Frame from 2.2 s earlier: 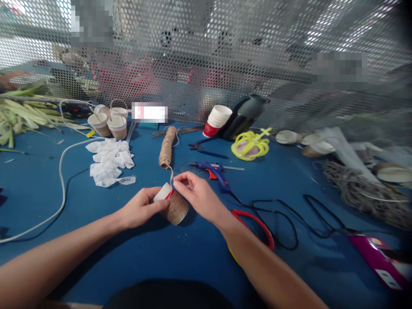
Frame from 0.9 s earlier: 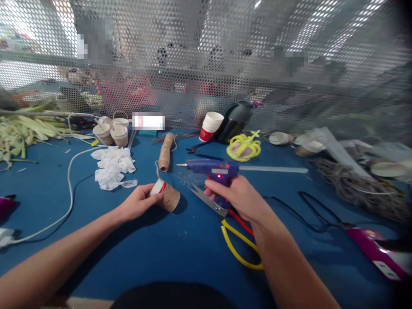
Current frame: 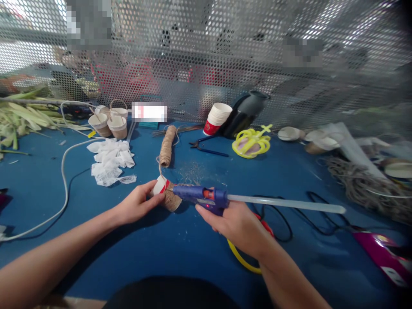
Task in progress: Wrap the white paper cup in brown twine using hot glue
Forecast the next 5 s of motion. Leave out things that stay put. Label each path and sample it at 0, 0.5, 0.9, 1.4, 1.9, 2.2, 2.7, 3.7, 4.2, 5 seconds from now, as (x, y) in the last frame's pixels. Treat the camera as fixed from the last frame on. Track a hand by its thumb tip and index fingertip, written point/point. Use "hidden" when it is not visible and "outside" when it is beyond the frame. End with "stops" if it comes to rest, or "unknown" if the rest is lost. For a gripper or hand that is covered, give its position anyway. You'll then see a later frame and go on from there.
right hand: (198, 206)/(196, 207) (199, 206)/(195, 210) (199, 205)/(196, 207) (199, 202)/(201, 208) (200, 204)/(202, 211) stops

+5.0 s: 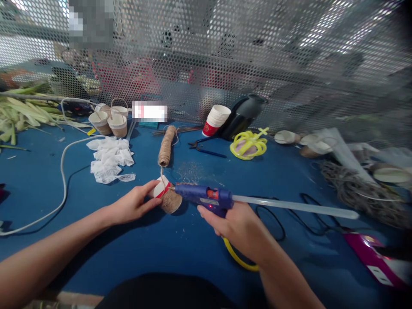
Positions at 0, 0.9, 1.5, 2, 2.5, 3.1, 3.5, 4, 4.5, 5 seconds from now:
blue hot glue gun: (209, 197) (201, 201) (206, 193) (206, 192) (206, 194) (206, 192) (204, 187) (214, 161) (211, 167) (211, 167)
left hand: (163, 199)/(168, 188) (163, 199)/(168, 189) (163, 198)/(168, 187) (163, 199)/(167, 189) (163, 199)/(167, 188) (162, 199)/(166, 189) (162, 199)/(166, 189) (163, 200)/(165, 193) (163, 202)/(164, 198) (163, 202)/(164, 198)
right hand: (199, 208)/(200, 215) (196, 210)/(195, 214) (198, 204)/(206, 214) (198, 202)/(212, 219) (197, 204)/(205, 216) (198, 203)/(205, 215) (197, 198)/(203, 207) (210, 164)/(215, 173) (168, 174)/(166, 176) (162, 173)/(161, 180)

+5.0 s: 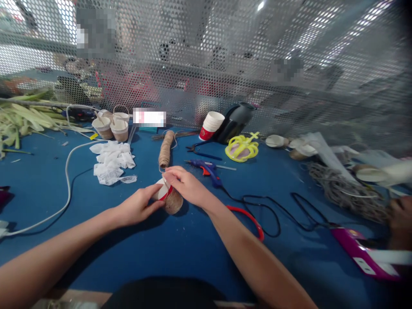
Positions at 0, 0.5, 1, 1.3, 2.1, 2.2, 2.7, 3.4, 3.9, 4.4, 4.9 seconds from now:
left hand: (164, 201)/(165, 197) (168, 201)/(171, 192) (168, 204)/(170, 198) (168, 204)/(169, 199) (166, 207)/(166, 200) (166, 207)/(167, 200) (164, 200)/(167, 191) (164, 204)/(165, 202) (155, 171)/(158, 168) (175, 190)/(169, 190) (174, 199)/(173, 197)
right hand: (164, 173)/(162, 180) (176, 177)/(176, 179) (179, 178)/(183, 184) (181, 179)/(184, 187) (177, 183)/(180, 189) (177, 182)/(180, 190) (181, 180)/(183, 188) (176, 183)/(178, 190) (177, 182)/(179, 188) (176, 181)/(177, 186) (176, 184)/(178, 189)

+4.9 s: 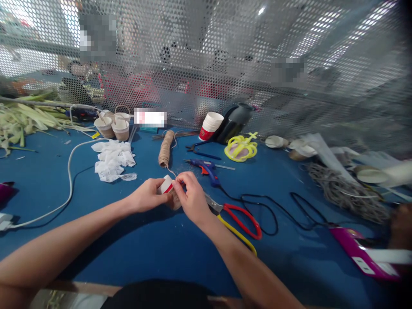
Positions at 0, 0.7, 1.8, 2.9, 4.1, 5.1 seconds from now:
twine-wrapped paper cup: (171, 193) (171, 194) (168, 198) (170, 196) (164, 188) (164, 189)
blue hot glue gun: (208, 168) (208, 168) (215, 173) (211, 170) (196, 195) (196, 196)
left hand: (173, 196)/(172, 195) (173, 192)/(173, 196) (165, 200)/(169, 199) (165, 198)/(169, 201) (160, 190)/(164, 193) (160, 191)/(165, 194)
right hand: (175, 181)/(177, 186) (177, 180)/(177, 183) (203, 180)/(203, 183) (194, 178)/(191, 174) (190, 200)/(187, 202) (188, 202)/(186, 198)

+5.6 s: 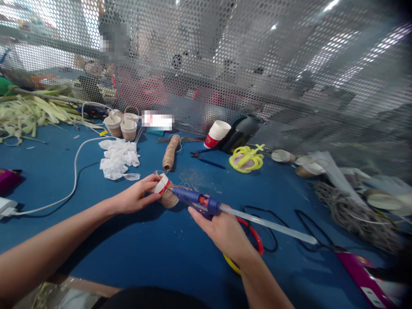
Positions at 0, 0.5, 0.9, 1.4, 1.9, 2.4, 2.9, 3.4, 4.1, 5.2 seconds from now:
blue hot glue gun: (200, 201) (201, 200) (203, 197) (202, 200) (203, 195) (201, 200) (198, 204) (200, 201) (201, 193) (205, 176)
left hand: (162, 195)/(170, 194) (162, 195)/(169, 195) (162, 196)/(169, 197) (162, 196)/(171, 195) (161, 196)/(167, 197) (162, 195)/(171, 193) (162, 195)/(168, 195) (162, 195)/(169, 195) (161, 195)/(169, 194) (162, 202)/(164, 204)
right hand: (191, 208)/(190, 211) (193, 208)/(193, 217) (194, 204)/(192, 210) (192, 208)/(190, 211) (194, 201)/(195, 214) (192, 207)/(190, 208) (190, 210)/(187, 206) (191, 210)/(189, 209) (192, 200)/(196, 213) (200, 172)/(203, 177)

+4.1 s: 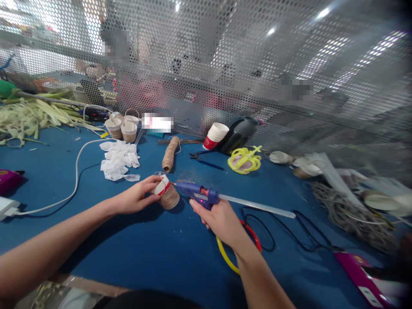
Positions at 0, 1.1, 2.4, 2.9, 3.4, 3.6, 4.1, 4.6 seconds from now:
twine-wrapped paper cup: (167, 193) (169, 198) (171, 204) (170, 204) (168, 200) (165, 201) stops
blue hot glue gun: (200, 193) (204, 176) stops
left hand: (161, 195)/(168, 194) (162, 202)/(164, 204) (162, 204)/(170, 205) (161, 205)/(170, 205) (150, 168)/(153, 177) (147, 165)/(146, 183) (167, 206)/(162, 199) (165, 206)/(162, 203)
right hand: (191, 200)/(195, 213) (199, 173)/(202, 178) (178, 185)/(179, 185) (179, 183)/(179, 190) (179, 182)/(180, 188) (177, 186)/(177, 189) (172, 189)/(172, 192) (171, 191)/(170, 194)

